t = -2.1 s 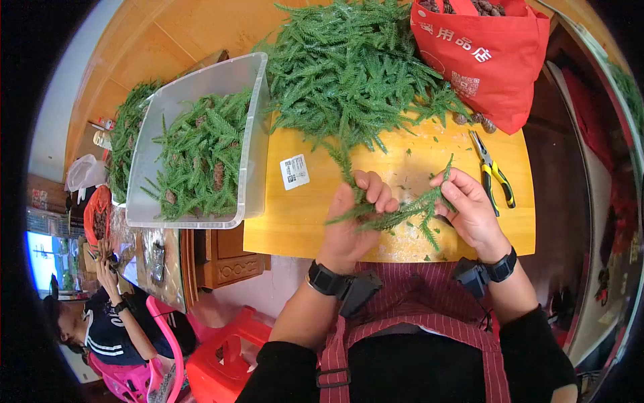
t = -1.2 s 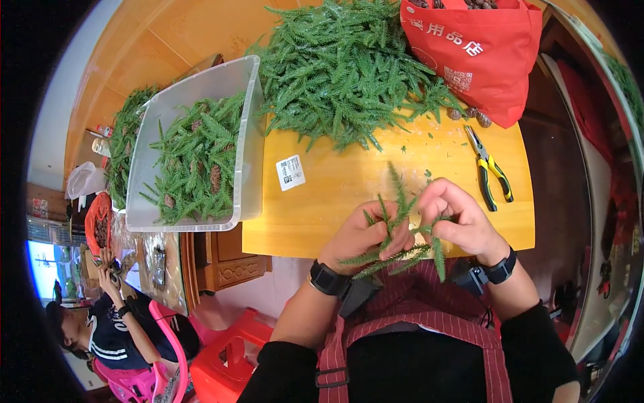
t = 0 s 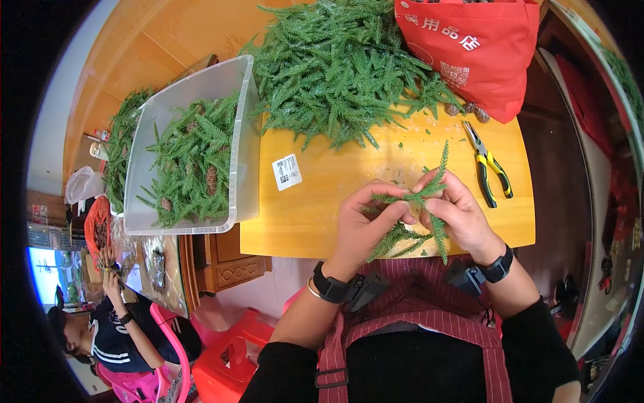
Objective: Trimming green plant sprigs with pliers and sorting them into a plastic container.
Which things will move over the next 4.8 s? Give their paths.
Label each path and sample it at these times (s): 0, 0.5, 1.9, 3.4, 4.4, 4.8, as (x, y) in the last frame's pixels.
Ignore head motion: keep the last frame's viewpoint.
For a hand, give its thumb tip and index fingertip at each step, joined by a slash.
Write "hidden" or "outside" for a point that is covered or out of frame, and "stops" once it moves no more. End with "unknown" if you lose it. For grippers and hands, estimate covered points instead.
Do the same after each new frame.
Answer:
green fir sprig bunch: (417, 205) (416, 207) (412, 222) (406, 215) (411, 209) (412, 210)
right hand: (426, 202)/(416, 184) (423, 207)/(414, 191) (423, 201)/(413, 196) (422, 214)/(436, 212) (420, 210)/(420, 203) (420, 210)/(422, 201)

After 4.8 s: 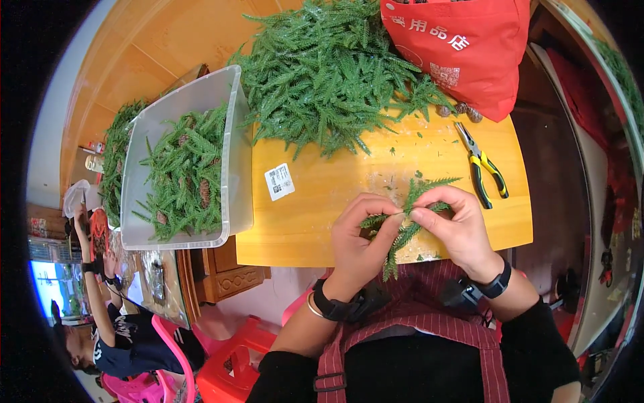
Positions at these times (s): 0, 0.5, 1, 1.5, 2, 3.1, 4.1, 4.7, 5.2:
green fir sprig bunch: (406, 217) (405, 224) (412, 241) (404, 233) (401, 221) (398, 221) (404, 230) (412, 222) (422, 220)
left hand: (397, 219)/(392, 212) (394, 215)/(392, 208) (408, 232)/(407, 225) (403, 224)/(400, 219) (393, 212)/(391, 204) (405, 236)/(405, 237) (395, 214)/(394, 209) (402, 210)/(401, 207) (408, 199)/(405, 197)
right hand: (414, 217)/(415, 208) (422, 203)/(413, 206) (425, 236)/(420, 234) (416, 234)/(428, 226) (419, 218)/(429, 208) (420, 227)/(403, 217) (418, 219)/(415, 209) (418, 218)/(422, 198) (428, 213)/(427, 189)

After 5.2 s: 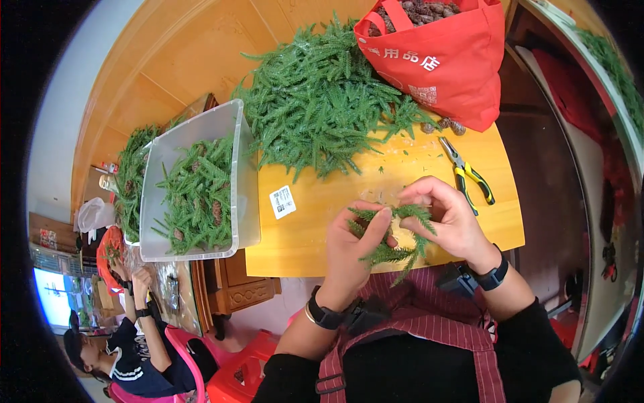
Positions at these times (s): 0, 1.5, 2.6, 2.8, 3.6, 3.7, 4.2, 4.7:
green fir sprig bunch: (399, 230) (406, 237) (437, 291) (421, 244) (393, 204) (396, 205) (397, 221) (388, 227)
yellow and black pliers: (462, 170) (462, 170) (462, 170) (462, 170) (483, 205) (459, 225) (428, 223) (415, 230)
left hand: (385, 212)/(384, 211) (402, 231)/(401, 225) (416, 259)/(436, 257) (399, 244)/(413, 234) (389, 222)/(385, 203) (393, 223)/(389, 206) (394, 229)/(388, 214) (385, 231)/(383, 219)
right hand: (406, 223)/(403, 202) (419, 242)/(420, 235) (427, 256)/(389, 231) (443, 211)/(435, 199) (500, 225)/(486, 227) (483, 248)/(468, 248) (446, 256)/(432, 246) (433, 265)/(427, 260)

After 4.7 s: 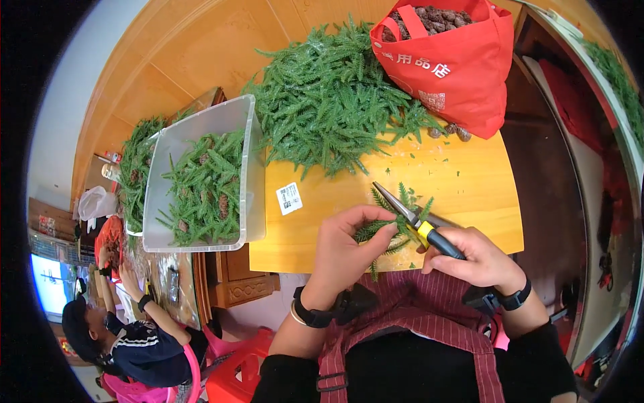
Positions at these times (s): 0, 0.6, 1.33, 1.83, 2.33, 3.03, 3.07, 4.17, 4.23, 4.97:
green fir sprig bunch: (394, 226) (353, 204) (354, 196) stops
yellow and black pliers: (421, 230) (423, 197) (443, 183) stops
small brown pine cone: (463, 134) (463, 134) (463, 134) (464, 136) (477, 139) (427, 211) (427, 211) (420, 218) (420, 218) (416, 222)
thin piece of wire: hidden hidden hidden hidden hidden (389, 204) (392, 200) (403, 211) (403, 211) (428, 206)
left hand: (392, 229)/(390, 218) (361, 216)/(358, 208) (381, 217)/(382, 204) (390, 218)/(384, 217) (353, 207)/(350, 207) (348, 203)/(348, 208) (346, 202)/(346, 207) (385, 218)/(377, 216) (386, 219)/(378, 217) (396, 221)/(383, 222)
right hand: (436, 264)/(431, 259) (434, 227)/(440, 228) (467, 191)/(469, 180) (465, 147)/(467, 139) (477, 144)/(482, 133) (422, 220)/(421, 193) (422, 220)/(422, 192) (418, 232)/(419, 200) stops

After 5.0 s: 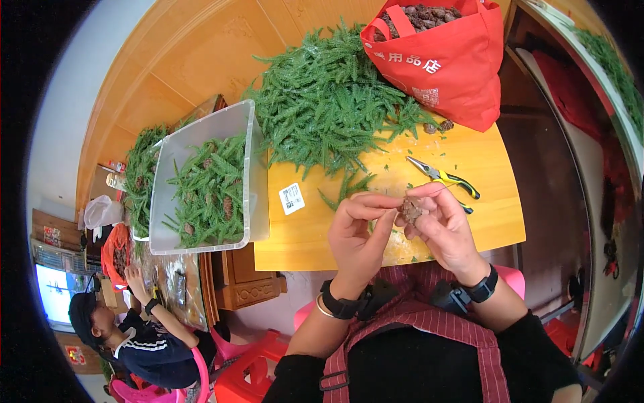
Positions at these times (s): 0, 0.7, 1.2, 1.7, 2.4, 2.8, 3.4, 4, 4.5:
small brown pine cone: (411, 212) (407, 207) (409, 216) (407, 215) (403, 218) (403, 222) (408, 250) (411, 247) (414, 239)
thin piece of wire: (423, 197) (412, 198) (401, 204) (417, 204) (411, 208) (416, 215) (421, 232) (425, 249) (429, 238)
left hand: (393, 213)/(380, 214) (391, 209)/(383, 203) (398, 217)/(400, 199) (386, 208)/(400, 198) (384, 211)/(397, 201) (388, 214)/(403, 207) (405, 239)/(418, 242) (407, 237)/(419, 238) (403, 227)/(419, 225)
right hand: (417, 223)/(412, 194) (429, 211)/(423, 203) (419, 220)/(422, 213) (424, 215)/(425, 211) (416, 220)/(418, 214) (419, 220)/(418, 212) (430, 243)/(403, 222) (419, 217)/(409, 218) (426, 254)/(417, 217)

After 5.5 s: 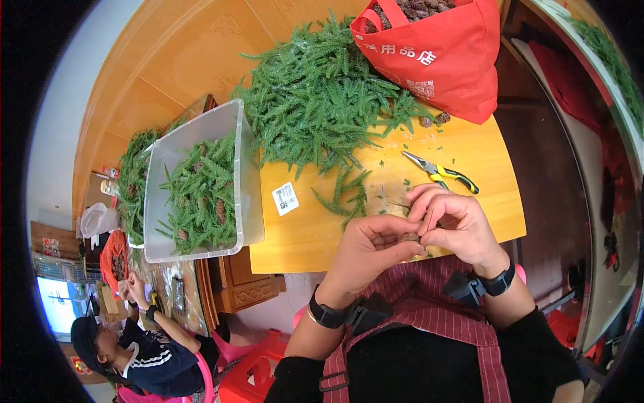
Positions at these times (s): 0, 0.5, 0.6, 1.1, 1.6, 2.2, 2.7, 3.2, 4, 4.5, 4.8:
yellow and black pliers: (436, 171) (438, 174) (437, 172) (476, 209) (465, 221) stops
small brown pine cone: (410, 240) (401, 224) (400, 225) (392, 224) (390, 234) (389, 231) (387, 228) (387, 228) (386, 217) (388, 211) (388, 208)
thin piece of wire: (411, 212) (418, 198) (418, 198) (410, 196) (403, 207) (403, 210) (407, 203) (407, 203) (405, 189) (411, 187) (409, 182)
left hand: (415, 247)/(418, 226) (401, 228)/(401, 208) (400, 229)/(400, 209) (390, 228)/(391, 207) (385, 235)/(390, 216) (383, 231)/(390, 213) (384, 231)/(387, 213) (385, 230)/(388, 212) (378, 218)/(383, 202) (378, 215)/(381, 200) (387, 219)/(377, 203)
right hand: (420, 244)/(428, 236) (450, 198)/(453, 180) (453, 194)/(455, 180) (488, 232)/(492, 227) (480, 247)/(488, 234) (484, 234)/(496, 228) (481, 245)/(491, 232) (479, 245)/(489, 233) (473, 237)/(491, 237) (477, 236)/(494, 238) (477, 240)/(494, 239)

